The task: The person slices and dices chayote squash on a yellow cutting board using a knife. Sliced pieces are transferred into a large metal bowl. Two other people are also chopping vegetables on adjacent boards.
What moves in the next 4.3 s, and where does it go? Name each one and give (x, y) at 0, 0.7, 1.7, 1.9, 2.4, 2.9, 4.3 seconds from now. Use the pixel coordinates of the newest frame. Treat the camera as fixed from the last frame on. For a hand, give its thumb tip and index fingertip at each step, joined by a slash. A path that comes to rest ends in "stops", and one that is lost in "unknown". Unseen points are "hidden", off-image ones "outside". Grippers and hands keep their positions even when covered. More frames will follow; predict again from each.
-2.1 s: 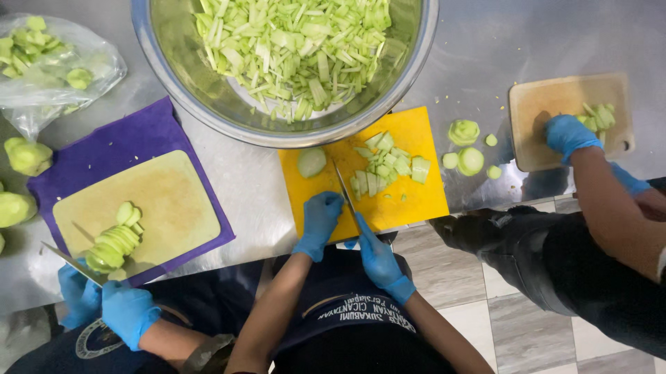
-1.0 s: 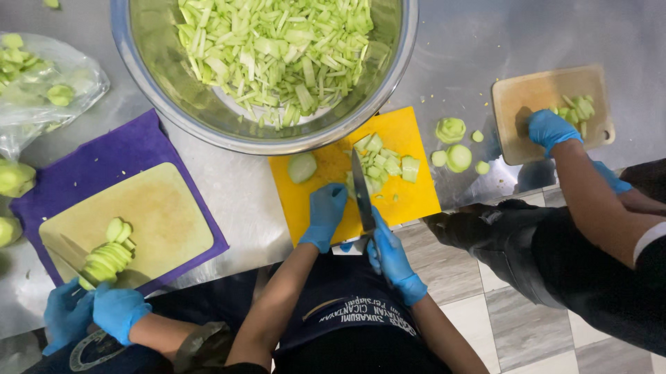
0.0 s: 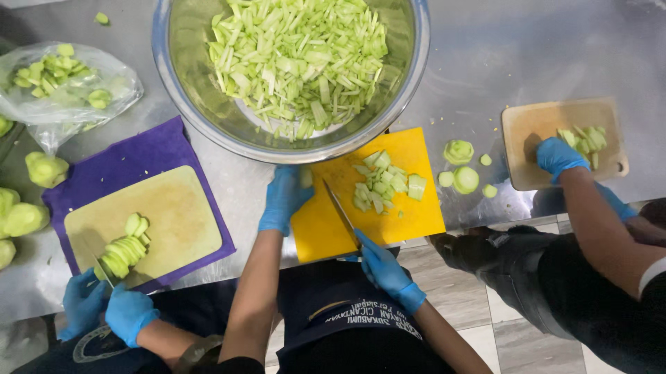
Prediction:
kitchen knife: (342, 212) (324, 215) (356, 200) (348, 200) (360, 212) (345, 203) (338, 203)
pale round chayote chunk: (305, 178) (284, 208) (336, 201) (336, 201) (338, 202) (338, 201) (333, 203)
left hand: (313, 187)/(302, 158) (295, 223)/(280, 198) (344, 208)/(330, 185) (343, 211)/(330, 191) (345, 214)/(331, 192) (336, 211)/(331, 199) (331, 209)/(329, 201)
right hand: (365, 250)/(357, 231) (348, 248)/(337, 230) (371, 244)/(369, 221) (367, 244)/(362, 221) (373, 242)/(368, 224) (362, 247)/(358, 223) (355, 250)/(351, 226)

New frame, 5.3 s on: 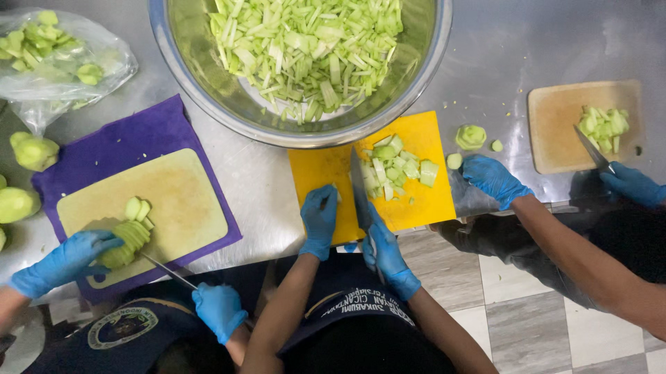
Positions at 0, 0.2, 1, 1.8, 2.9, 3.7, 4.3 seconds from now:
kitchen knife: (361, 193) (339, 191) (373, 190) (354, 195) (360, 182) stops
stack of chayote slices: hidden hidden (188, 186) (249, 168) (343, 187) stops
left hand: (334, 193)/(332, 190) (330, 195)/(327, 190) (347, 183)/(343, 178) (262, 186)/(238, 148) (344, 203)/(337, 165) (288, 248)/(283, 228) (349, 212)/(337, 161)
right hand: (363, 234)/(360, 210) (358, 239)/(355, 215) (390, 229)/(384, 206) (379, 232)/(370, 213) (374, 224)/(370, 203) (374, 222)/(369, 199) (370, 223)/(366, 199)

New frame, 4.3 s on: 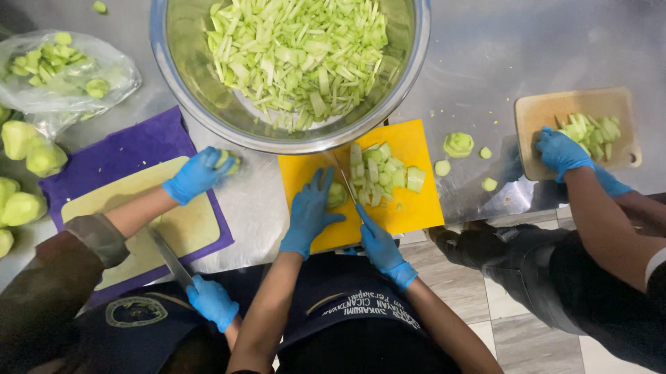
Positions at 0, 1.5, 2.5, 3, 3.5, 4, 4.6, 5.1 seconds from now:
kitchen knife: (350, 186) (346, 193) (346, 192) (346, 187) (351, 189) (347, 191) (348, 202) (341, 199)
left hand: (342, 219)/(330, 168) (334, 203)/(328, 185) (339, 204)/(325, 175) (345, 204)/(331, 174) (347, 209)/(337, 180) (344, 212)/(336, 177) (339, 203)/(332, 183) (337, 203)/(329, 185)
right hand: (363, 230)/(359, 206) (359, 240)/(358, 216) (360, 240)/(357, 218) (361, 234)/(359, 211) (363, 236)/(361, 213) (360, 241)/(358, 218) (359, 245)/(357, 222) (355, 250)/(354, 225)

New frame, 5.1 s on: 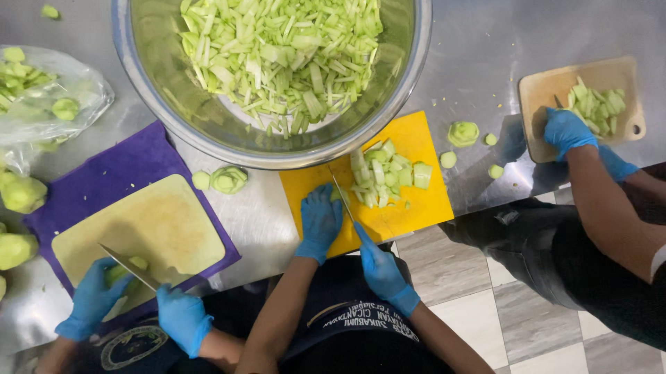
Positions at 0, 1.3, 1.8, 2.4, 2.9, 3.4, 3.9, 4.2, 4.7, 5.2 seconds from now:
stack of chayote slices: (333, 194) (334, 199) (336, 199) (335, 198) (328, 208) (332, 208) (329, 211) (327, 210) (330, 203) (330, 202)
left hand: (339, 201)/(328, 183) (340, 200)/(330, 187) (336, 201)/(327, 196) (339, 205)/(331, 199) (332, 205)/(325, 198) (331, 206)/(328, 200) (335, 213)/(328, 204) (333, 212)/(328, 206) (330, 210)/(327, 191) (333, 203)/(327, 190)
right hand: (363, 249)/(359, 224) (367, 240)/(361, 221) (357, 247)/(354, 221) (357, 247)/(352, 223) (357, 249)/(354, 223) (358, 247)/(352, 224) (353, 240)/(347, 218) (351, 236)/(347, 214) (351, 233)/(346, 209) (359, 225)/(352, 206)

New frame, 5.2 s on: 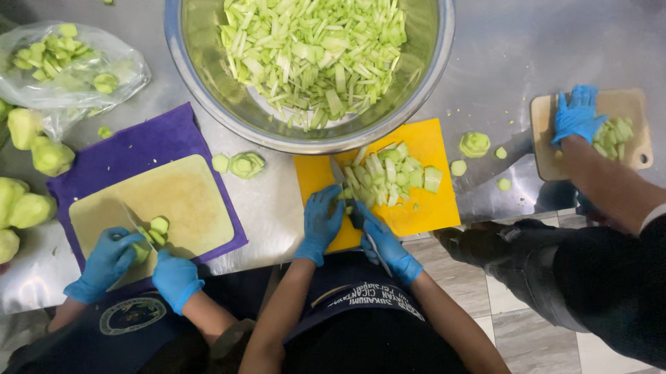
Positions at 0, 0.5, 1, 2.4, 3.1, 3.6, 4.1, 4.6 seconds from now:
kitchen knife: (346, 193) (372, 190) (381, 189) (345, 205) (346, 194) (344, 201) (352, 202) (380, 194)
stack of chayote slices: (339, 201) (338, 196) (360, 195) (334, 202) hidden hidden hidden hidden
left hand: (342, 202)/(338, 189) (334, 201)/(328, 184) (363, 199)/(362, 188) (330, 206)/(325, 195) (338, 196)/(336, 196) (337, 198)/(333, 199) (342, 196)/(340, 197) (347, 181)/(345, 182)
right hand: (366, 225)/(360, 207) (379, 227)/(378, 204) (389, 227)/(387, 204) (363, 235)/(357, 218) (363, 239)/(359, 214) (359, 246)/(357, 224) (369, 235)/(363, 215) (391, 241)/(390, 218)

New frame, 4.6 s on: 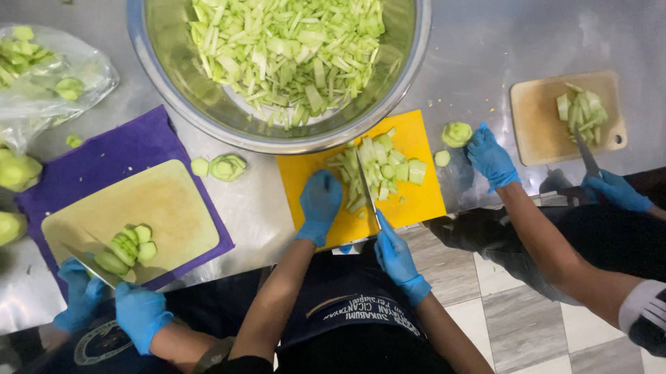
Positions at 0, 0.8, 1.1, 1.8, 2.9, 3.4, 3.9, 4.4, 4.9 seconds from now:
kitchen knife: (367, 188) (393, 198) (333, 209) (330, 201) (327, 202) (321, 209) (343, 199) (348, 202) (322, 215)
small round chayote slice: (200, 166) (200, 166) (200, 166) (190, 165) (319, 202) (317, 204) hidden hidden hidden
left hand: (333, 178)/(331, 178) (330, 159)/(330, 146) (245, 204)/(221, 189) (204, 167)/(198, 155) (317, 203)/(310, 204) (312, 204)/(310, 205) (325, 195)/(327, 199) (343, 200)/(339, 196) (262, 176)/(239, 153)
right hand: (380, 235)/(378, 212) (406, 242)/(405, 217) (370, 247)/(358, 223) (354, 237)/(346, 214) (349, 242)/(343, 219) (344, 246)/(336, 223) (361, 236)/(353, 215) (368, 242)/(358, 217) (353, 249)/(342, 227)

